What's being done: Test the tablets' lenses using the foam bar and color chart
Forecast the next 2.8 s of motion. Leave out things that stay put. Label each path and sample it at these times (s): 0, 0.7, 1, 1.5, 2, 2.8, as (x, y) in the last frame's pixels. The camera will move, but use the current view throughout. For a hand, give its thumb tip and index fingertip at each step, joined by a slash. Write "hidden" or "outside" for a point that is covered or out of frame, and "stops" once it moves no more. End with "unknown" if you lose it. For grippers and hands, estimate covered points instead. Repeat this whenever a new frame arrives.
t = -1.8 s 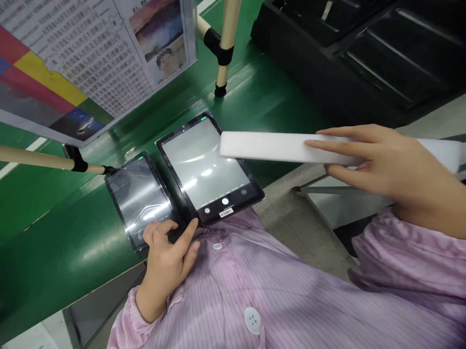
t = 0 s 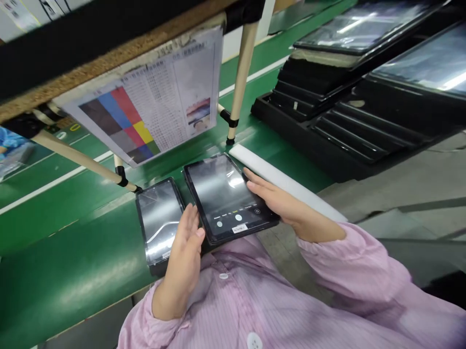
black tablet with white label: (229, 197) (226, 194) (193, 179) (171, 177) (173, 176) (170, 184)
left hand: (198, 225)/(191, 203) (201, 213)/(189, 201) (190, 226)/(152, 203) (193, 225)/(130, 218) (197, 225)/(132, 224) (163, 247)/(133, 224)
right hand: (244, 180)/(241, 169) (241, 177)/(238, 168) (237, 187)/(228, 154) (222, 171)/(196, 168) (223, 175)/(196, 183) (224, 181)/(193, 185)

